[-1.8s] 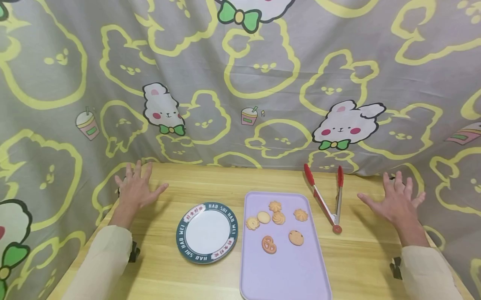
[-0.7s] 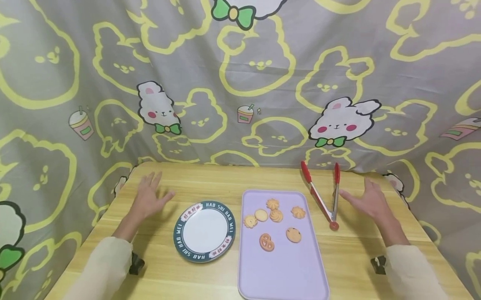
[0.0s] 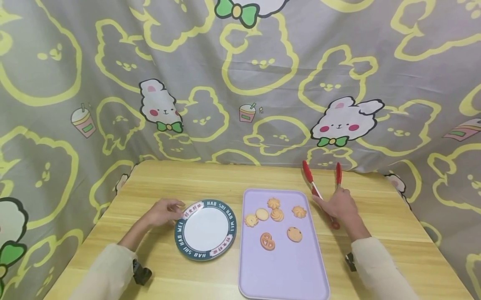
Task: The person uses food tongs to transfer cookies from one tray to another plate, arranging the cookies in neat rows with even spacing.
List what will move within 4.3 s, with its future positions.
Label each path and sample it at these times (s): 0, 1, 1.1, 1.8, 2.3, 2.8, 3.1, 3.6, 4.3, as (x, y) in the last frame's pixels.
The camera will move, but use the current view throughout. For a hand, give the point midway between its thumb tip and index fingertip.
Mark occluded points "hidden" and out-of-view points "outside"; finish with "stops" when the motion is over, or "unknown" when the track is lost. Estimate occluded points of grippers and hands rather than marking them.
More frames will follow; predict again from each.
red-tipped metal tongs: (328, 192) (329, 182) (329, 181) (310, 197) (308, 214) (306, 223) (305, 224) (307, 222) (292, 210)
round swirl cookie: (277, 215) (277, 215) (277, 215) (277, 215) (277, 215) (277, 215) (277, 215) (278, 211) (266, 203)
right hand: (327, 199) (336, 191) (335, 191) (320, 205) (315, 223) (316, 234) (317, 236) (318, 232) (303, 220)

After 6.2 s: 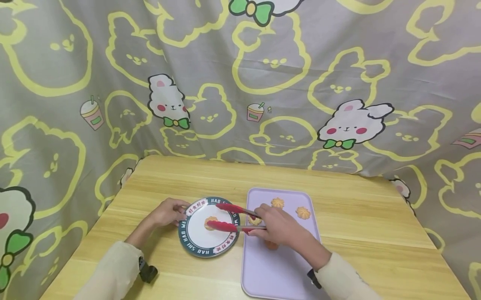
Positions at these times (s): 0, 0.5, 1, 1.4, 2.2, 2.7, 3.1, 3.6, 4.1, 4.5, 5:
red-tipped metal tongs: (240, 220) (283, 208) (302, 211) (302, 212) (302, 209) (271, 200) (248, 206) (240, 211) (242, 209) (271, 207) (284, 221)
flower-shaped cookie: (277, 203) (277, 203) (277, 203) (277, 203) (278, 199) (248, 192) (224, 201) (217, 207) stops
right hand: (254, 229) (291, 217) (310, 221) (313, 223) (311, 220) (283, 210) (257, 215) (249, 220) (253, 218) (279, 217) (296, 232)

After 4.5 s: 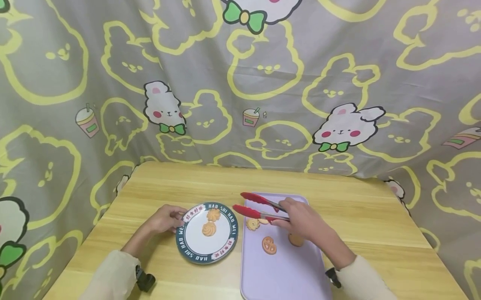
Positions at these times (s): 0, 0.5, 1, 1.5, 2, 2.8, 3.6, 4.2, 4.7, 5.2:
red-tipped metal tongs: (268, 211) (281, 224) (279, 227) (279, 227) (273, 220) (247, 223) (278, 218) (291, 223) (292, 223) (287, 217)
yellow scalloped cookie: (253, 224) (253, 224) (253, 224) (253, 222) (247, 215) (222, 223) stops
plain pale round cookie: (263, 220) (263, 220) (263, 220) (263, 220) (263, 220) (263, 220) (263, 220) (263, 220) (263, 216) (259, 209)
right hand: (277, 220) (293, 235) (290, 233) (289, 233) (284, 227) (257, 230) (287, 226) (301, 231) (303, 233) (299, 226)

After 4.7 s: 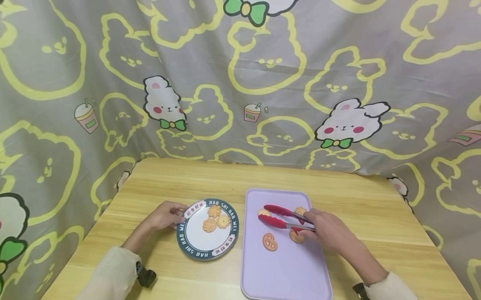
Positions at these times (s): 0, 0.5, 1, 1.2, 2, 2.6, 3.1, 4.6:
red-tipped metal tongs: (293, 221) (288, 214) (257, 205) (238, 203) (223, 213) (246, 204) (295, 207) (329, 224)
plain pale round cookie: (264, 213) (260, 206) (229, 199) (211, 201) (198, 213) stops
right hand: (304, 231) (300, 224) (267, 213) (248, 212) (231, 217) (256, 213) (305, 216) (342, 238)

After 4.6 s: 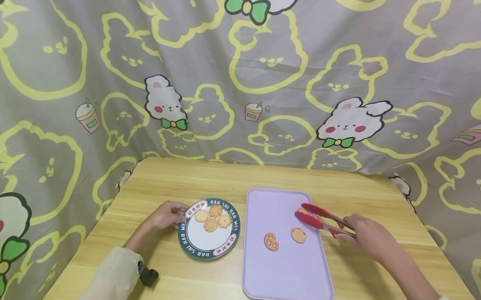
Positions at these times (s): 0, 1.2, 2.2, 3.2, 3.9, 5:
red-tipped metal tongs: (331, 223) (280, 216) (249, 236) (298, 238) (303, 255) (290, 236)
flower-shaped cookie: (303, 212) (252, 208) (223, 234) stops
pretzel-shaped cookie: (271, 242) (271, 242) (271, 242) (271, 242) (271, 242) (259, 225)
right hand: (344, 238) (292, 224) (261, 244) (312, 251) (315, 270) (302, 247)

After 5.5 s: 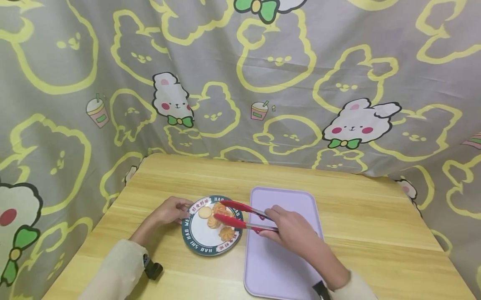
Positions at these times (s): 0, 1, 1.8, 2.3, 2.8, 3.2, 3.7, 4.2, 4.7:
red-tipped metal tongs: (250, 218) (220, 225) (276, 220) (319, 238) (332, 249) (334, 250) (319, 235) (274, 224) (239, 231)
pretzel-shaped cookie: (220, 209) (196, 224) stops
chocolate chip cookie: (302, 234) (302, 234) (302, 234) (302, 234) (302, 234) (304, 233) (288, 221) (243, 213) (211, 226)
right hand: (263, 228) (230, 230) (287, 230) (331, 251) (345, 264) (346, 266) (331, 249) (285, 233) (252, 239)

